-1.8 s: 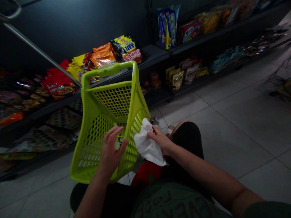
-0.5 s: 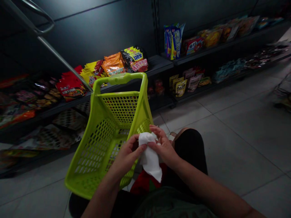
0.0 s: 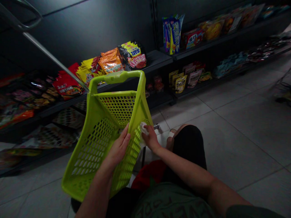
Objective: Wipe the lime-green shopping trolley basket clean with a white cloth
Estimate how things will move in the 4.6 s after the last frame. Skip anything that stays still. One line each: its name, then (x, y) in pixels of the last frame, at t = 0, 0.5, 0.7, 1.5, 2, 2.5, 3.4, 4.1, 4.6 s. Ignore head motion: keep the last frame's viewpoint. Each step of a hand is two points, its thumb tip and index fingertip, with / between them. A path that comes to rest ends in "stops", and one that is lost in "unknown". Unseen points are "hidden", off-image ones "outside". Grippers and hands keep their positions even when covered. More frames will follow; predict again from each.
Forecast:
lime-green shopping trolley: (110, 133) (110, 127) (110, 125) (114, 123) (116, 122) stops
white cloth: (144, 128) (141, 119) (126, 152) (131, 166) (127, 162) (139, 136) (142, 141) (149, 125) (137, 172)
left hand: (129, 134)/(129, 124) (127, 128)/(128, 120) (126, 126)/(128, 120) (130, 123)/(131, 118) stops
right hand: (144, 134)/(143, 128) (143, 123)/(140, 120) (129, 157)/(126, 158) (135, 165)/(133, 166) (130, 171)/(128, 171) (140, 145)/(137, 141) (145, 144)/(141, 144) (150, 125)/(148, 123) (137, 170)/(133, 167)

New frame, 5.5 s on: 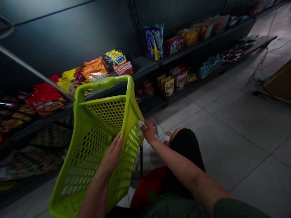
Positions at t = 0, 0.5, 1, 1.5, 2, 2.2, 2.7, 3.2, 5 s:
lime-green shopping trolley: (101, 144) (99, 142) (98, 144) (97, 146) (96, 148) (96, 149) (100, 148) (97, 147) (101, 142)
white cloth: (141, 127) (137, 114) (130, 118) (129, 118) (122, 142) (121, 128) (139, 103) (137, 113) (142, 149)
left hand: (120, 138)/(123, 131) (120, 139)/(123, 132) (117, 141)/(123, 134) (118, 143)/(122, 135) (117, 145)/(120, 136) (118, 149)/(121, 140) (120, 154)/(124, 142) (118, 151)/(122, 139) (119, 148)/(121, 138)
right hand: (140, 126)/(137, 121) (136, 115)/(135, 110) (131, 121)/(127, 118) (132, 123)/(125, 122) (127, 148)/(119, 147) (126, 135)/(119, 134) (141, 110)/(137, 106) (135, 122)/(129, 118) (138, 145)/(139, 145)

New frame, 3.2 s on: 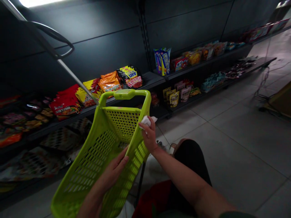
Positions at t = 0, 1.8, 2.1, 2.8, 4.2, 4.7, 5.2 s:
lime-green shopping trolley: (109, 151) (113, 147) (113, 147) (113, 145) (112, 149) (109, 151) (109, 149)
white cloth: (146, 122) (147, 158) hidden hidden (146, 151) hidden hidden
right hand: (144, 130)/(139, 126) (144, 155)/(144, 155) unknown

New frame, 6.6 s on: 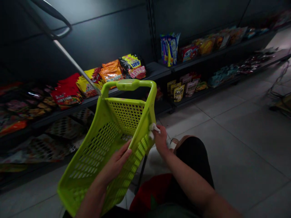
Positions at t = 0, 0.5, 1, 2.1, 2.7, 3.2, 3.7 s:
lime-green shopping trolley: (114, 142) (114, 145) (114, 141) (93, 139) (87, 143) (97, 142) (102, 139)
white cloth: (153, 130) (173, 88) (170, 95) (128, 95) (116, 137) (136, 129) (147, 141)
left hand: (130, 151)/(133, 141) (132, 160)/(139, 146) (110, 168)/(120, 154) (108, 133)/(113, 120) (108, 132)/(112, 119) (120, 127)/(121, 116) (120, 122)/(116, 113)
right hand: (154, 131)/(155, 129) (173, 89)/(172, 87) (173, 95)/(169, 94) (131, 95)/(127, 96) (124, 139)/(111, 149) (138, 128)/(136, 123) (148, 143)/(145, 135)

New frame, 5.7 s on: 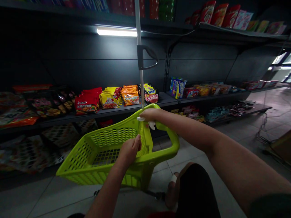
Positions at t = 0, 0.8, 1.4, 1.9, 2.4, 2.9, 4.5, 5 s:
lime-green shopping trolley: (119, 148) (135, 143) (133, 142) (130, 141) (132, 141) (132, 146) (125, 164) (135, 170)
white cloth: (147, 122) (165, 168) (146, 171) (141, 182) (144, 187) (164, 150) (176, 135) (153, 208)
left hand: (140, 136)/(139, 150) (143, 141)/(143, 147) (135, 136)/(136, 147) (137, 136)/(138, 147) (136, 142)/(136, 153) (132, 150)/(131, 164) (103, 162)/(110, 160) (140, 181)/(140, 154)
right hand: (143, 116)/(144, 118) (171, 167)/(169, 158) (145, 180)/(144, 177) (142, 193)/(137, 186) (144, 192)/(140, 193) (175, 148)/(173, 147) (182, 136)/(178, 133) (158, 174)/(150, 167)

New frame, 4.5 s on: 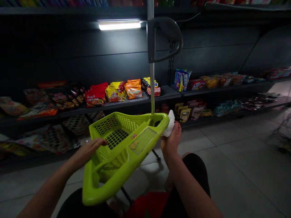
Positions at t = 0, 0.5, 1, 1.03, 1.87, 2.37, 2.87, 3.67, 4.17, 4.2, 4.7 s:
lime-green shopping trolley: (122, 145) (128, 148) (125, 143) (125, 143) (118, 154) (122, 149) (119, 154) (102, 158) (106, 164) (106, 166) (109, 154)
white cloth: (169, 124) (141, 178) (124, 211) (131, 201) (178, 142) (156, 124) (157, 144) (114, 174) (159, 145) (161, 144) (133, 145)
left hand: (103, 141)/(111, 141) (130, 155)/(134, 137) (132, 154)/(140, 139) (131, 154)/(140, 140) (125, 167)/(133, 142) (100, 174)/(103, 189) unknown
right hand: (175, 124)/(172, 121) (148, 153)/(143, 149) (127, 177)/(125, 168) (132, 170)/(130, 164) (163, 168)/(160, 164) (162, 123)/(166, 129) (163, 154)/(171, 153) (103, 194)/(123, 186) unknown

